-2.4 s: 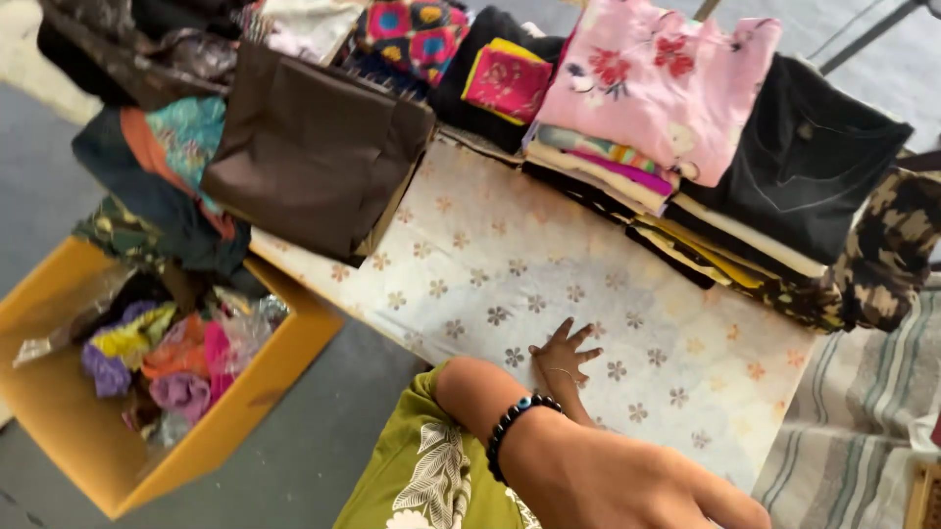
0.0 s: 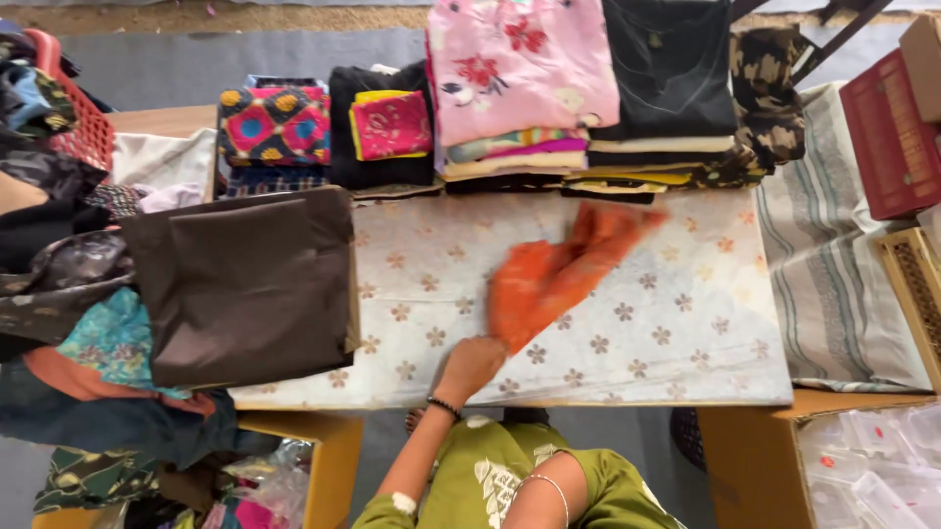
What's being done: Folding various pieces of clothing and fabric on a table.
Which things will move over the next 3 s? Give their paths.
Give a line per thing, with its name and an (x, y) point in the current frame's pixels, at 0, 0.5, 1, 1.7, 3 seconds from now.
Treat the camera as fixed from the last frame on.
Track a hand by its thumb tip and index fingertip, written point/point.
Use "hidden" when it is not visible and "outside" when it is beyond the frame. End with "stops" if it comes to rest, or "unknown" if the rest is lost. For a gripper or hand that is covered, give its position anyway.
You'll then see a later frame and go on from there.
orange floral cloth: (556, 276) (614, 288) (601, 306) (596, 293) (636, 265)
left hand: (502, 356)/(498, 354) (567, 312)/(548, 306) (592, 392)/(598, 381) (644, 328)/(622, 295) (577, 353)/(580, 318)

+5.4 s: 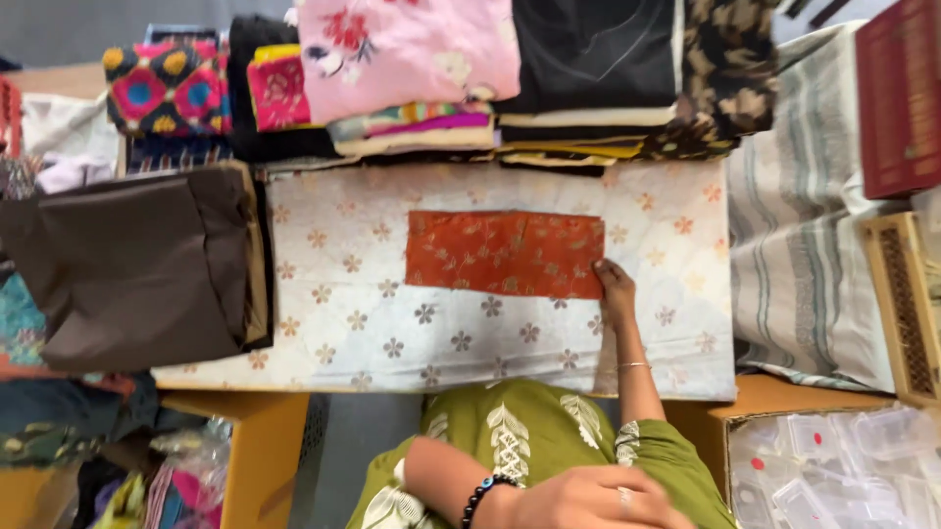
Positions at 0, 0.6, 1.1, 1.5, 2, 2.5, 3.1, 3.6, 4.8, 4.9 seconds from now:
orange floral cloth: (504, 253) (515, 246) (490, 238) (480, 229) (518, 225) (514, 228) (439, 271) (275, 91) (338, 94) (325, 79)
left hand: outside/(660, 528) (550, 308)/(543, 259) (563, 321)/(550, 294) (481, 264)/(467, 263) (510, 260)/(496, 237) (538, 266)/(538, 236) (388, 260)/(414, 253) (356, 269)/(380, 258) (365, 288)/(384, 283) (366, 316)/(378, 314)
right hand: (599, 263)/(597, 257) (597, 254)/(596, 235) (500, 250)/(528, 212) (494, 238)/(505, 204) (533, 222)/(526, 206) (621, 223)/(598, 209) (477, 244)/(466, 240) (297, 75)/(289, 48) (319, 103)/(339, 67) (334, 134)/(331, 90)

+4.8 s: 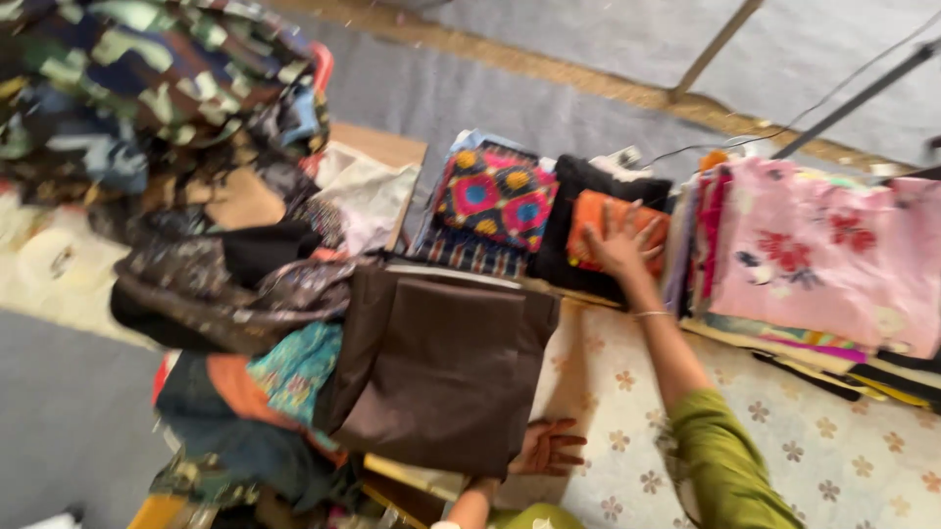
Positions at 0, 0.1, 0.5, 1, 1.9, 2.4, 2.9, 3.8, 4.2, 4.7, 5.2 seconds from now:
orange floral cloth: (617, 232) (632, 227) stops
maroon cloth: hidden hidden hidden hidden hidden hidden hidden (524, 326) (482, 341) (451, 335) (711, 436)
small pink patterned cloth: hidden hidden hidden hidden hidden hidden (291, 444) (451, 415) (372, 407) (341, 388) (329, 404)
left hand: (556, 421)/(578, 422) (539, 447)/(548, 446) outside outside unknown
right hand: (586, 230)/(611, 201) (601, 269)/(619, 229) (610, 410)/(628, 390) (616, 423)/(635, 400) (625, 421)/(641, 395) (612, 423)/(628, 398) (623, 446)/(625, 417) (670, 482)/(665, 453) (640, 455)/(646, 434) (460, 387)/(463, 381) outside

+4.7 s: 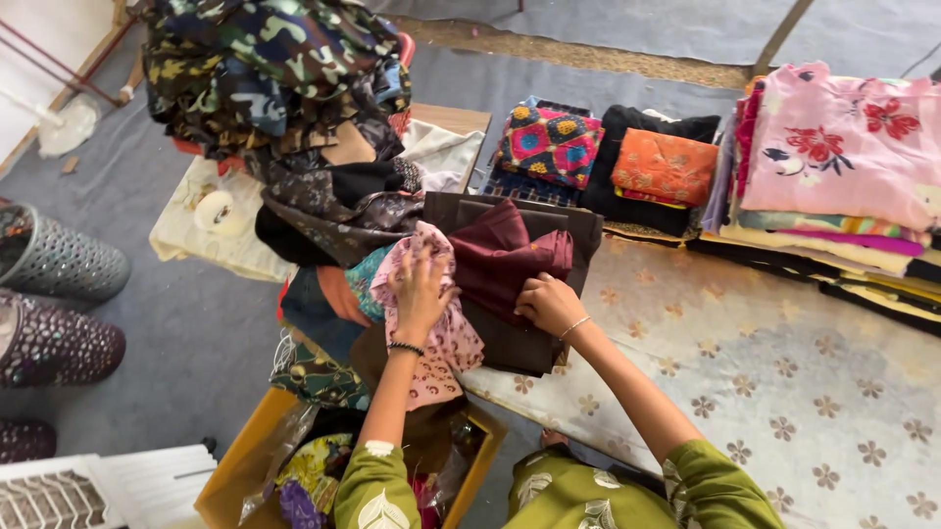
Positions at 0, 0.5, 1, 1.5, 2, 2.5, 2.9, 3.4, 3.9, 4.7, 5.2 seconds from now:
maroon cloth: (507, 257) (701, 269) (921, 403) outside outside outside (915, 430) (843, 347) (790, 344) (760, 330) (818, 395)
left hand: (460, 290)/(455, 260) (499, 245)/(516, 211) (833, 273)/(839, 264) outside (792, 315)/(826, 301) (700, 434)/(725, 420) (725, 294)/(729, 289) (690, 289)/(695, 279) (647, 349)/(654, 338) (639, 334)/(609, 327) (658, 357)/(638, 339)
right hand: (518, 310)/(520, 306) outside outside outside outside outside outside outside (904, 442)/(891, 417) (860, 400)/(893, 403) outside

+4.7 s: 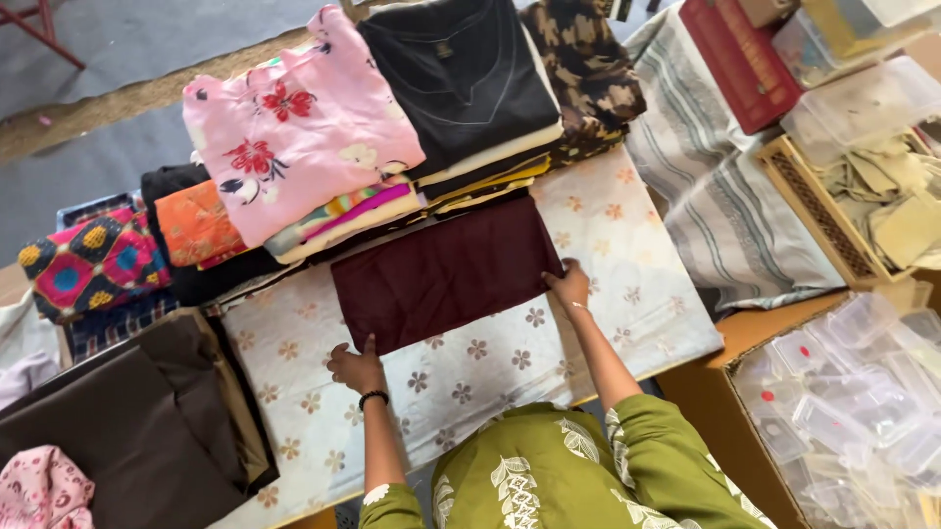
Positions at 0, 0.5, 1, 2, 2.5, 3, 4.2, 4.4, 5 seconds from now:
maroon cloth: (445, 273) (475, 320) (466, 300) (461, 284) (470, 286) (469, 274) (472, 289) (473, 294) (462, 285)
left hand: (372, 334)/(345, 346) (365, 366)/(346, 358) (356, 328)/(356, 318) (452, 298)/(442, 276) (413, 288)/(399, 265) (432, 278)/(420, 253) (434, 316)/(414, 296) (391, 338)/(361, 333) (408, 346)/(378, 342)
right hand: (546, 273)/(566, 259) (587, 283)/(605, 256) (551, 229)/(547, 215) (444, 292)/(437, 265) (547, 229)/(551, 201) (503, 230)/(497, 203) (519, 300)/(518, 268) (572, 279)/(592, 254) (566, 287)/(581, 268)

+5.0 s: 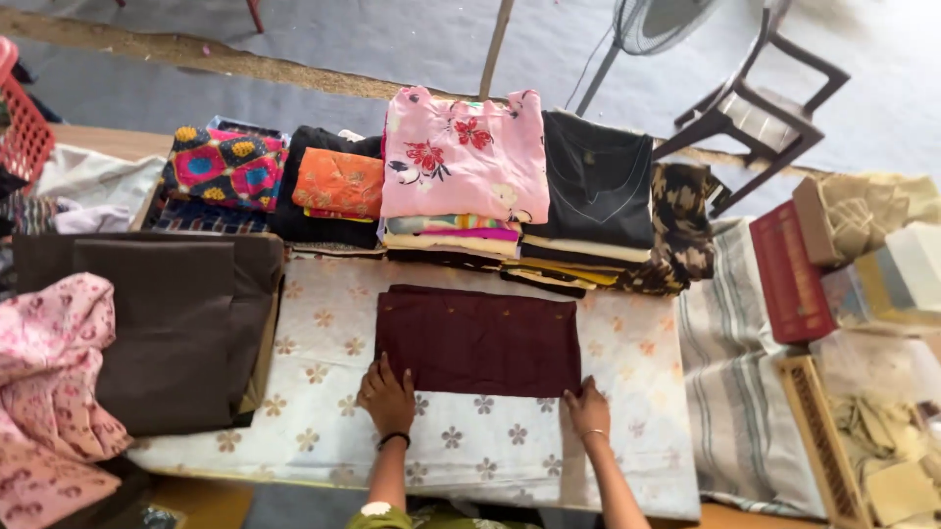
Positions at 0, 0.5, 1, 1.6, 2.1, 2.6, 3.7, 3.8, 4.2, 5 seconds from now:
maroon cloth: (478, 342) (484, 354) (475, 351) (481, 350) (451, 343) (449, 348) (462, 344) (474, 344) (477, 338) (485, 341)
left hand: (408, 370)/(384, 354) (452, 416)/(446, 394) (495, 433)/(496, 393) (514, 429)/(509, 393) (508, 429)/(497, 432) (464, 423)/(464, 417) (439, 372)/(426, 354) (461, 377)/(454, 353) (477, 386)/(477, 357) (492, 405)/(492, 384)
right hand: (566, 390)/(586, 380) (576, 397)/(593, 385) (583, 393)/(589, 392) (548, 368)/(559, 344) (453, 379)/(467, 335) (452, 383)/(466, 340) (460, 377)/(452, 355) (464, 374)/(454, 357) (483, 347)/(469, 354) (495, 362)/(515, 329)

